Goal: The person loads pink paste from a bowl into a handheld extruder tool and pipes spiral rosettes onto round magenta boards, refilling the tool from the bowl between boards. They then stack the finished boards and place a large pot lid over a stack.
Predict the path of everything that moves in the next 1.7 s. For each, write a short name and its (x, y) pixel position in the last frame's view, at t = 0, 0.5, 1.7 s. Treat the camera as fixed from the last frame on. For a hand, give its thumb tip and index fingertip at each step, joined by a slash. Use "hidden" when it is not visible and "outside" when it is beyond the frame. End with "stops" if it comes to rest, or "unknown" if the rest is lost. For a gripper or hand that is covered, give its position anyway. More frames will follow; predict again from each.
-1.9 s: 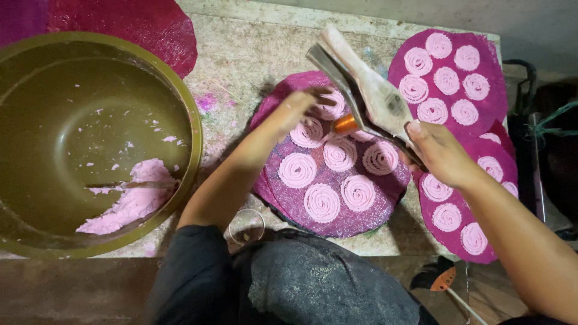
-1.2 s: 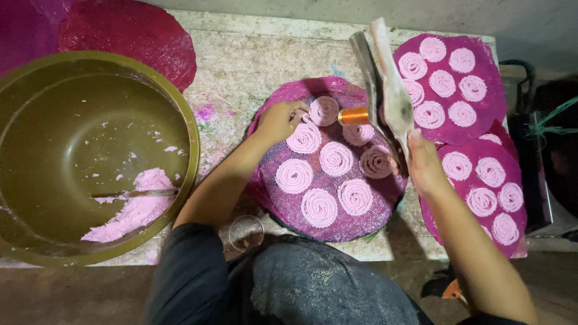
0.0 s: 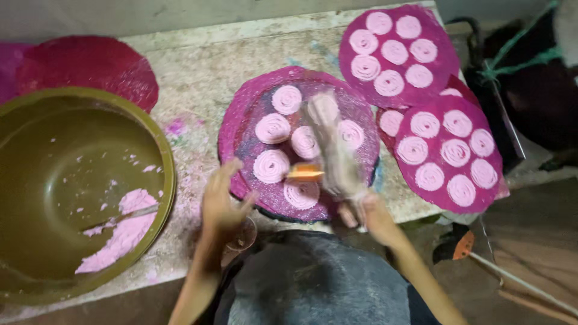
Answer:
handheld extruder press with copper barrel: (332, 155) (216, 223) (214, 225)
left hand: (254, 191)/(239, 163) (224, 242)/(208, 233) (249, 153)/(241, 142)
right hand: (360, 195)/(342, 207) (316, 178)/(312, 168) (365, 96)/(366, 96)

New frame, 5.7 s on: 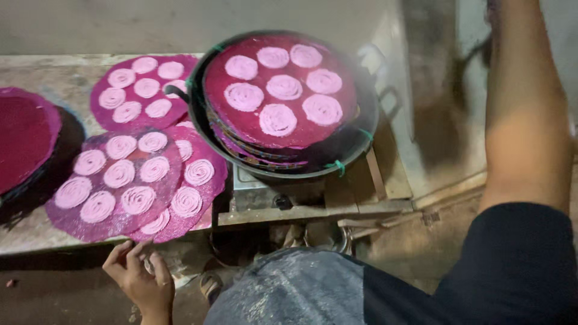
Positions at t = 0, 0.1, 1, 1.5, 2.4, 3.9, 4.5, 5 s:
large metal pot lid: hidden (445, 60) (381, 98) (394, 105) (437, 103) (287, 103) stops
left hand: (151, 252)/(145, 243) (147, 251)/(141, 243) (150, 267)/(141, 255) (145, 245)/(137, 234) (176, 227)/(173, 214) (148, 233)/(144, 222) (184, 226)/(185, 215) (205, 227)/(204, 216)

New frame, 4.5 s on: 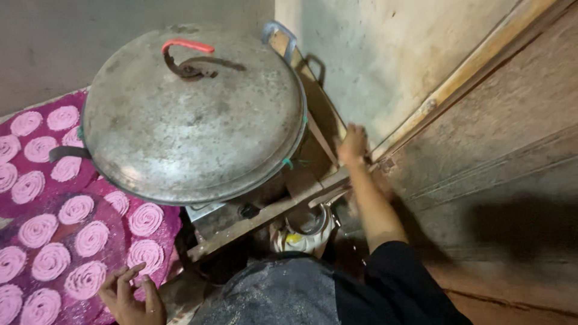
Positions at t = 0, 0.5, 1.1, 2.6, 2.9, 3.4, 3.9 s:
large metal pot lid: (192, 113) (192, 113) (192, 113) (192, 113) (192, 113) (279, 73) (382, 26)
left hand: (146, 276)/(141, 265) (169, 266)/(162, 257) (164, 276)/(158, 268) (142, 303)/(136, 293) (128, 298)/(119, 288) (110, 310)/(103, 305) (149, 277)/(141, 270)
right hand: (334, 134)/(349, 120) (342, 132)/(346, 115) (346, 139)/(345, 126) (344, 127)/(367, 123) (237, 32)/(230, 17) unknown

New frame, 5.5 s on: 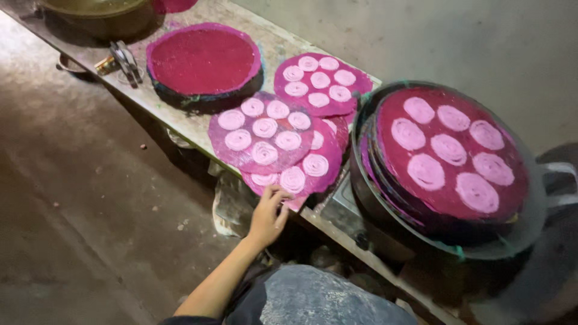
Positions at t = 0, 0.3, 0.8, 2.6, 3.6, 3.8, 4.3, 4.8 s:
stack of steamer trays with green strings: (443, 172) (443, 172) (443, 172) (306, 109) (104, 33) outside outside outside
dark red mesh sheet with rosettes: (449, 151) (449, 151) (449, 151) (331, 67) outside outside outside outside
left hand: (285, 206)/(289, 198) (311, 164)/(318, 157) (366, 98)/(370, 113) outside outside outside outside outside

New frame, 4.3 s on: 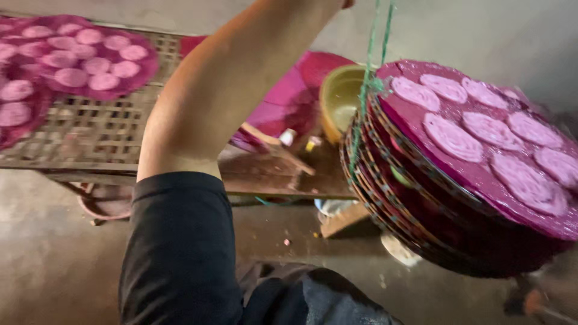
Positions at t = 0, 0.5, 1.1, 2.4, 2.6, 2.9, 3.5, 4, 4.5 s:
stack of steamer trays with green strings: (470, 172) (281, 117) (151, 106) (70, 83) stops
dark red mesh sheet with rosettes: (488, 137) (295, 94) (180, 91) (159, 112) (159, 110) (157, 108) (100, 11) (55, 14) (55, 14)
left hand: outside outside outside/(131, 2) (125, 88)/(130, 74) (131, 76)/(130, 62) (141, 73)/(141, 65) outside (86, 37)/(84, 27) (116, 106)/(119, 93)

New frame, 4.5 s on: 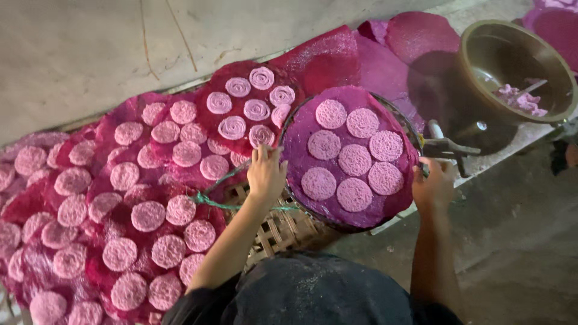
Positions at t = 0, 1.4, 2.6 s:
purple mesh sheet with rosettes: (352, 158) (275, 175) (208, 227)
round woven bamboo tray: (350, 164) (350, 164) (404, 113)
left hand: (286, 163)/(280, 150) (210, 140)/(207, 128) (317, 146)/(310, 124)
right hand: (413, 167)/(424, 157) (357, 154)/(360, 155) (474, 137)/(465, 137)

